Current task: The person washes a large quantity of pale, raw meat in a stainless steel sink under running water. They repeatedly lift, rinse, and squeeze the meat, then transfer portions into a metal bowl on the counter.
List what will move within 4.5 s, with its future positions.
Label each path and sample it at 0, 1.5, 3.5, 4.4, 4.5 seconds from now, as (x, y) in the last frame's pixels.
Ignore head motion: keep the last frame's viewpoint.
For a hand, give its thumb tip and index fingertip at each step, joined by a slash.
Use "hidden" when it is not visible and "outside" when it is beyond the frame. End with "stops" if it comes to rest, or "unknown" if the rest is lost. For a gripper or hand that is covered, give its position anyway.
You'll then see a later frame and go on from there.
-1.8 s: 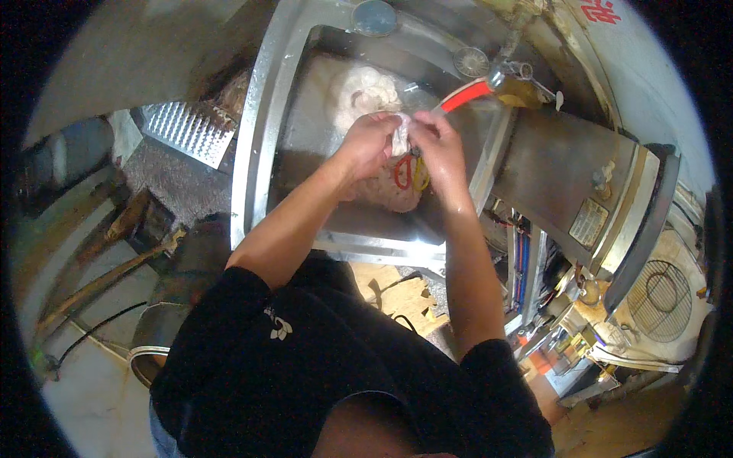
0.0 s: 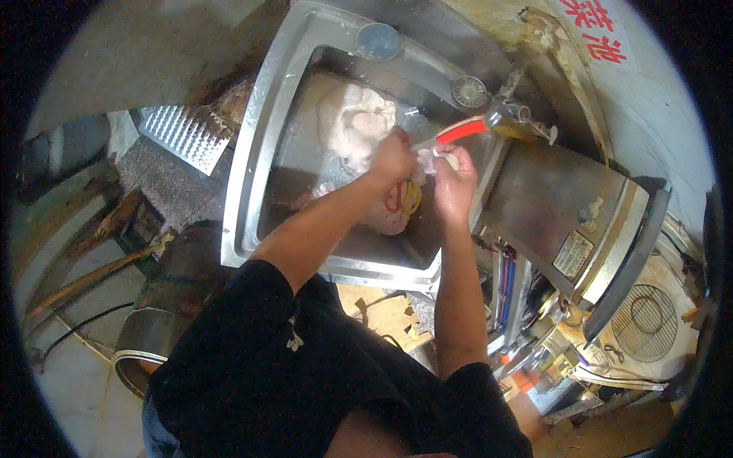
long pale raw intestine: (366, 124) (372, 120) (420, 160) stops
left hand: (418, 145)/(409, 138) (438, 132)/(436, 132) (464, 139)/(450, 130) (464, 122)/(446, 128) (460, 122)/(445, 127)
right hand: (436, 159)/(438, 150) (481, 148)/(491, 148) (518, 115)/(511, 116) (516, 119)/(523, 103) (516, 124)/(524, 105)

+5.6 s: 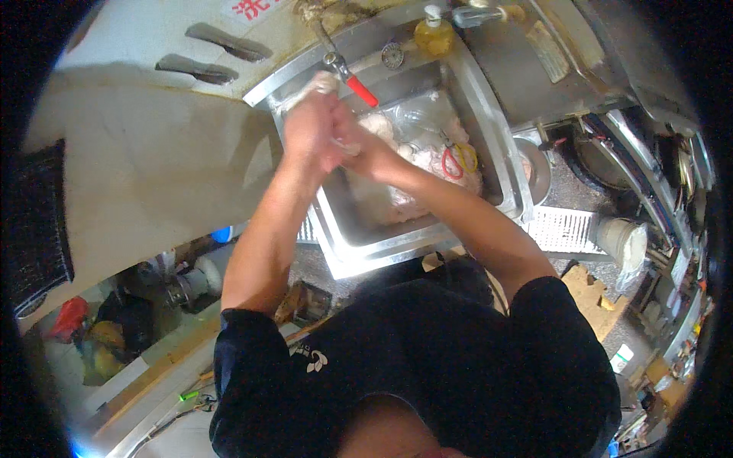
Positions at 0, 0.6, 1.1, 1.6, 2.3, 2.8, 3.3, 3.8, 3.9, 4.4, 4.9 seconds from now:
long pale raw intestine: (361, 128) (276, 163) (301, 148) (450, 112) (512, 173) (479, 151) (434, 146) (440, 180) (443, 180) (422, 178) (428, 174)
left hand: (326, 92)/(329, 104) (139, 27)/(128, 70) unknown
right hand: (336, 154)/(336, 135) (318, 197)/(323, 191) (379, 186)/(385, 184) (464, 141)/(483, 163) (472, 77)/(521, 126) outside/(514, 90) outside/(396, 59) (452, 19)/(493, 101) (463, 22)/(508, 100) (449, 4)/(506, 93) (464, 5)/(504, 90)

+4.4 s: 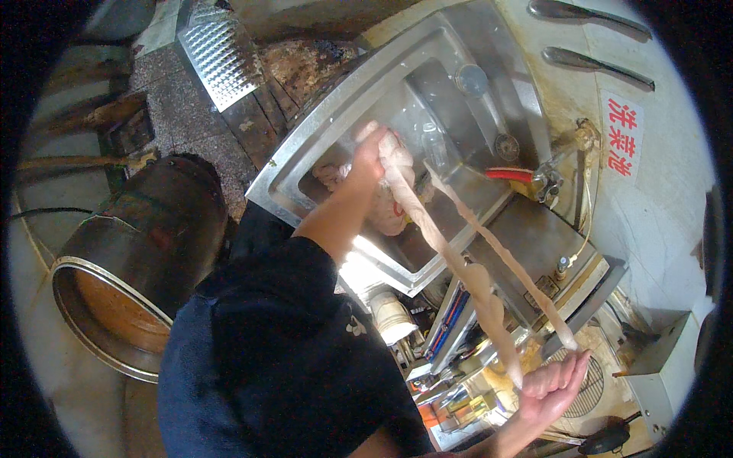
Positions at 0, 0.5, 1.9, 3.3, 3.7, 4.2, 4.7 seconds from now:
long pale raw intestine: (460, 266) (462, 265) (510, 233) (455, 254) (467, 253) (460, 246) (451, 255)
left hand: (386, 129)/(390, 131) (402, 139)/(403, 149) (422, 130)/(434, 131) (376, 122)/(396, 123) (396, 135)/(405, 131) (393, 135)/(396, 130) (375, 132)/(378, 133)
right hand: (589, 355)/(567, 380) (587, 345)/(566, 372) (667, 352)/(646, 378) (610, 363)/(589, 388) (612, 359)/(590, 384) (601, 345)/(581, 368) (582, 358)/(564, 377)

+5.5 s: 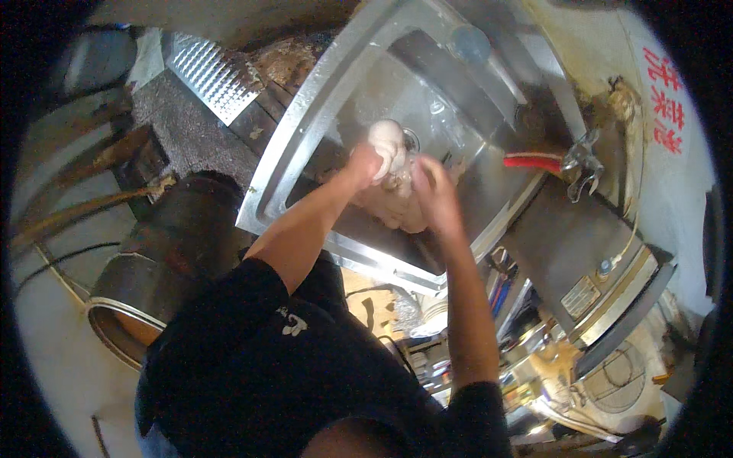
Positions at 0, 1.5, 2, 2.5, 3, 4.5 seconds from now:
long pale raw intestine: (391, 160) (395, 158) (392, 159) (391, 153) (387, 140) (410, 168)
left hand: (391, 144)/(392, 143) (388, 150)/(392, 143) (380, 143)/(380, 140) (391, 147)/(387, 153) (388, 125)/(384, 126) (428, 140)/(419, 132)
right hand: (415, 177)/(419, 162) (403, 127)/(405, 123) (403, 133)/(403, 126) (402, 126)/(398, 126) (407, 122)/(409, 114) (435, 139)/(437, 141)

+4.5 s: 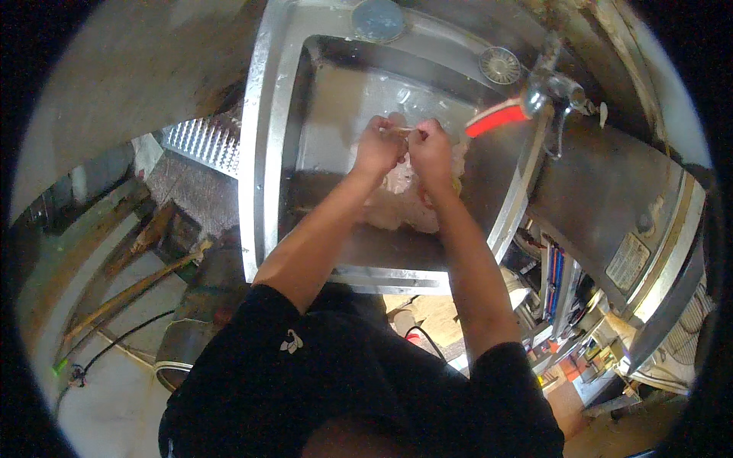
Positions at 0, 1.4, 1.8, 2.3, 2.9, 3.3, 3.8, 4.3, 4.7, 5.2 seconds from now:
long pale raw intestine: (400, 169) (399, 180) (408, 184) (396, 189) (392, 185) (393, 188) (399, 188) (402, 189) (411, 189) (417, 184)
metal faucet lever handle: (559, 128) (587, 141) (567, 88) stops
left hand: (406, 135)/(395, 129) (406, 121)/(412, 123) (431, 125)/(436, 129) (432, 140)/(429, 152) (415, 129)/(415, 146) (414, 132)/(412, 145) (419, 126)/(420, 137) (423, 129)/(424, 135) (418, 127)/(419, 121) (401, 100)/(402, 98)
right hand: (414, 130)/(417, 131) (523, 137)/(523, 115) (545, 101)/(534, 95) (418, 137)/(413, 140) (409, 135)/(404, 135) (416, 137)/(415, 138) (425, 134)/(421, 136) (434, 131)/(432, 133) (426, 128)/(426, 130) (434, 121)/(431, 119)

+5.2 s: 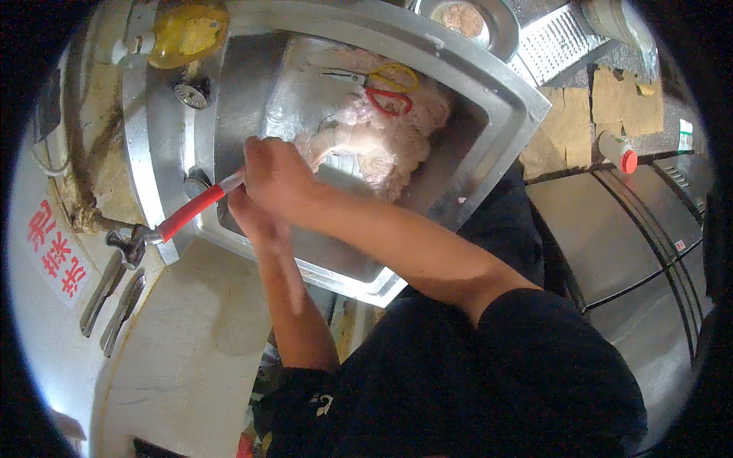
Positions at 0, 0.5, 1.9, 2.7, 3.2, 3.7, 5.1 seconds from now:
long pale raw intestine: (349, 143) (346, 143) (320, 182) outside hidden (73, 325) (102, 281)
left hand: (251, 176)/(255, 164) (239, 188)/(242, 174) (242, 187)/(242, 180) (268, 164)/(262, 162) (274, 133)/(268, 131) (267, 131)/(259, 121) (268, 132)/(270, 134)
right hand: (250, 172)/(255, 163) (252, 188)/(250, 174) (373, 189)/(358, 171) unknown

